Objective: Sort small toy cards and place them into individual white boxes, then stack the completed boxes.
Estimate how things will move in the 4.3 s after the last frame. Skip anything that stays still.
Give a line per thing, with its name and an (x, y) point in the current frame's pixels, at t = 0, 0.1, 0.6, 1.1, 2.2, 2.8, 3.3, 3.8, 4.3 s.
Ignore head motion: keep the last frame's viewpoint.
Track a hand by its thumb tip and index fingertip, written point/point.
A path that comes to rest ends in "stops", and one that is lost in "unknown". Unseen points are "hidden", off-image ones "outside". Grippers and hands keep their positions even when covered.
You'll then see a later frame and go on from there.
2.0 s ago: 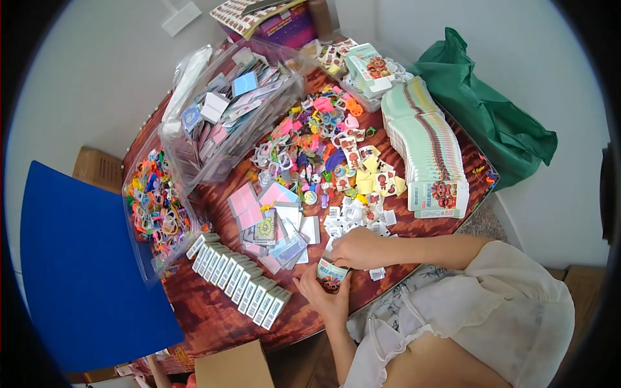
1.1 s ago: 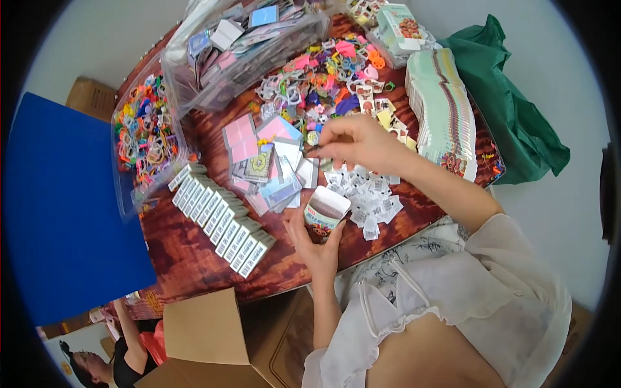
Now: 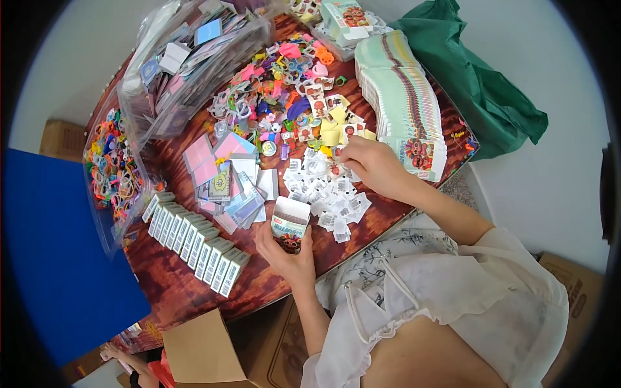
small cartoon sticker: (339, 155) (336, 162) (357, 166) (363, 176) (353, 173) (353, 170) (301, 204) (292, 211) hidden
small white barcode packet: hidden hidden hidden hidden (339, 173) (337, 173) (292, 207) (286, 210) hidden
left hand: (305, 230)/(268, 222) (307, 228)/(269, 221) (307, 227)/(272, 218) (309, 228)/(272, 218) (311, 228)/(273, 217) (311, 228)/(273, 217) (316, 228)/(279, 215) (315, 228)/(275, 218) (310, 230)/(268, 225)
right hand: (347, 164)/(347, 160) (339, 168)/(339, 162) (360, 168)/(360, 163) (364, 177)/(361, 171) (345, 180)/(346, 174) (344, 175)/(345, 171) (302, 215)/(295, 202) (299, 216)/(287, 203) (294, 227)/(279, 220)

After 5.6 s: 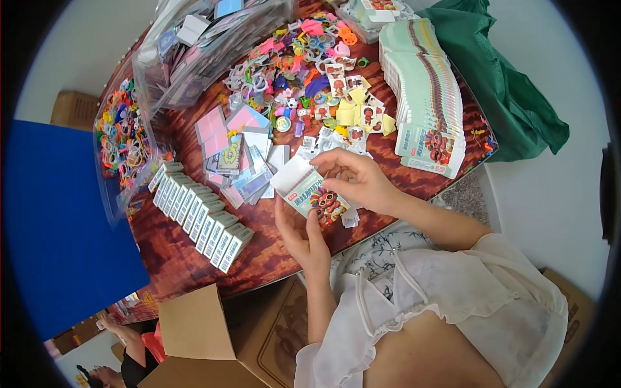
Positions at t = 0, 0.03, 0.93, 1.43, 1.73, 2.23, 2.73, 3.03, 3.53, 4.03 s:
small printed carton: (314, 196) (315, 196) (334, 209) (335, 213) (326, 223) (242, 258) (248, 251) (245, 257) stops
small printed carton: (432, 148) (432, 148) (432, 148) (432, 148) (432, 148) (432, 148) (427, 146) (433, 142) (409, 177) (379, 214)
left hand: (311, 212)/(273, 196) (314, 212)/(275, 195) (327, 220)/(299, 194) (326, 222)/(299, 199) (319, 232)/(310, 211) (247, 261)/(223, 266) (264, 246)/(235, 249) (357, 228)/(335, 206) (420, 261)/(425, 226) (403, 234)/(399, 212)
right hand: (326, 188)/(311, 164) (326, 186)/(312, 162) (329, 200)/(322, 193) (333, 199)/(327, 193) (333, 212)/(322, 206) (335, 199)/(331, 192) (432, 163)/(436, 134) (438, 164)/(438, 146) (416, 247)/(409, 244) (399, 215)/(393, 206)

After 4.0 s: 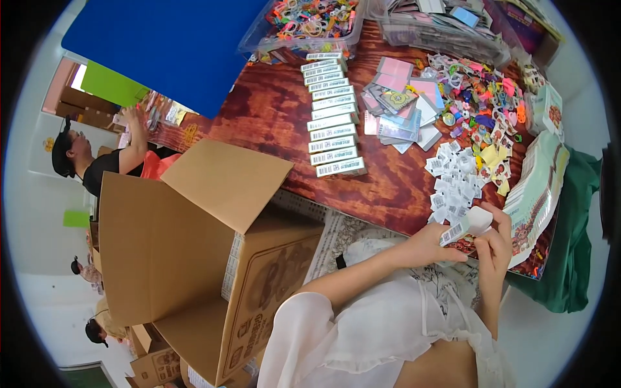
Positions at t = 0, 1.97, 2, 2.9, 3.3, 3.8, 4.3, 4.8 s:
small printed carton: (466, 231) (439, 243) (438, 243) (399, 175) (424, 195) (416, 186) (416, 189) (416, 192)
sleeved card with yellow picture: (397, 99) (397, 99) (397, 99) (397, 99) (409, 104) (426, 111) (451, 165) (437, 184)
left hand: (460, 263)/(468, 247) (418, 239)/(423, 207) (417, 238)/(422, 206) (413, 202)/(396, 156) (418, 215)/(413, 177) (420, 209)/(406, 172) unknown
right hand: (477, 243)/(477, 234) (447, 228)/(450, 222) (446, 230)/(448, 223) (425, 172)/(417, 168) (398, 112)/(398, 104) (431, 130)/(429, 122) (452, 167)/(456, 158) (434, 176)/(434, 169)

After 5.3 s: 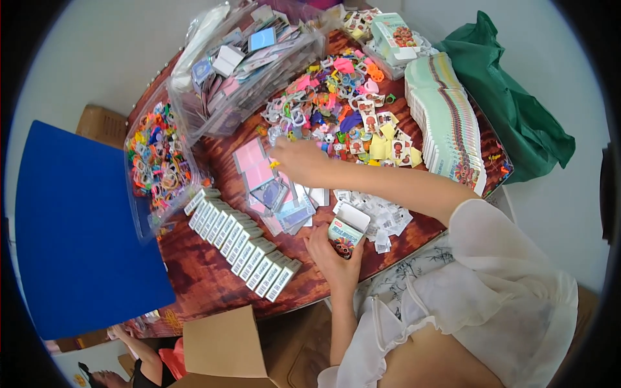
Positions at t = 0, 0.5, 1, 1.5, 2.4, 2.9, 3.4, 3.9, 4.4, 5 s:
small printed carton: (346, 233) (343, 236) (342, 242) (338, 244) (348, 234) (348, 236) (349, 235) (349, 235) (349, 235) (338, 239)
white and yellow toy ring: (274, 160) (338, 200) hidden hidden hidden hidden hidden hidden hidden hidden
pink plastic toy: hidden hidden hidden hidden hidden (326, 103) (341, 114) (359, 134) (363, 131) (368, 128)
thin pale pink ring: hidden hidden hidden hidden hidden hidden hidden hidden (351, 105) (349, 189)
left hand: (359, 239)/(331, 226) (361, 242)/(325, 227) (358, 244)/(326, 229) (357, 244)/(322, 230) (363, 243)/(329, 228) (363, 243)/(331, 228) (363, 242)/(331, 227) (363, 242)/(331, 228) (363, 242)/(331, 227) (356, 245)/(316, 231)
right hand: (278, 167)/(278, 162) (345, 204)/(342, 200) (355, 224)/(349, 217) (353, 235)/(334, 224) (332, 179)/(330, 177) (328, 101)/(332, 95) (343, 112)/(340, 105) (364, 135)/(355, 127) (358, 127)/(355, 122) (350, 181)/(350, 180)

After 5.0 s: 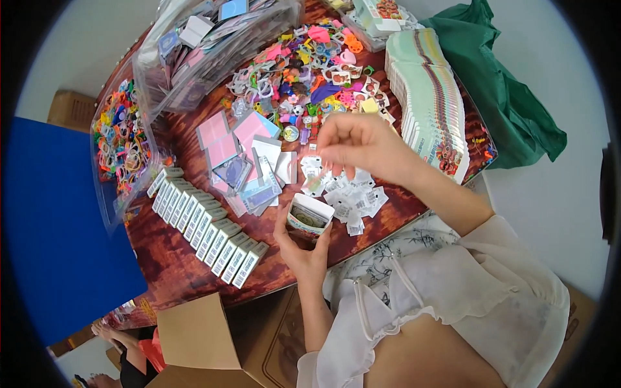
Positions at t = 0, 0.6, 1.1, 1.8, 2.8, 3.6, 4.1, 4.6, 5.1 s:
thin pale pink ring: (321, 165) (302, 209) (311, 210) (318, 212) hidden hidden hidden hidden hidden
small cartoon sticker: hidden hidden hidden hidden (365, 145) (365, 145) (363, 145) (385, 170) hidden
right hand: (323, 156)/(323, 154) (321, 217)/(315, 213) (321, 206)/(313, 198) (318, 199)/(316, 191) (324, 215)/(325, 211) (361, 173)/(360, 168) (363, 146)/(368, 137) (380, 169)/(384, 165) (363, 179)/(366, 173)

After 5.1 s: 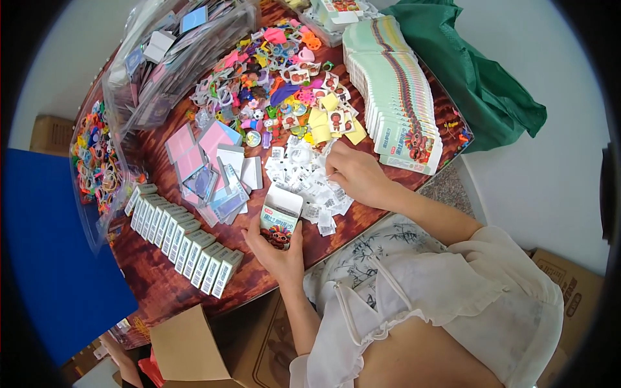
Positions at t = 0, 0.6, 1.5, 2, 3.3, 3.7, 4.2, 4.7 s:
small printed carton: (279, 219) (280, 218) (275, 221) (270, 223) (323, 223) (300, 221) (296, 223) (296, 211)
small white barcode packet: hidden hidden (307, 197) (305, 200) (319, 175) (308, 192) (300, 202) hidden
left hand: (298, 225)/(260, 216) (299, 225)/(260, 215) (295, 226)/(254, 218) (292, 225)/(250, 220) (338, 240)/(311, 201) (317, 227)/(282, 205) (316, 226)/(277, 209) (320, 222)/(273, 208)
right hand: (332, 177)/(334, 171) (330, 175)/(329, 170) (316, 199)/(315, 193) (309, 195)/(310, 193) (323, 161)/(321, 155) (318, 196)/(320, 191) (305, 214)/(298, 200) (312, 218)/(307, 201)

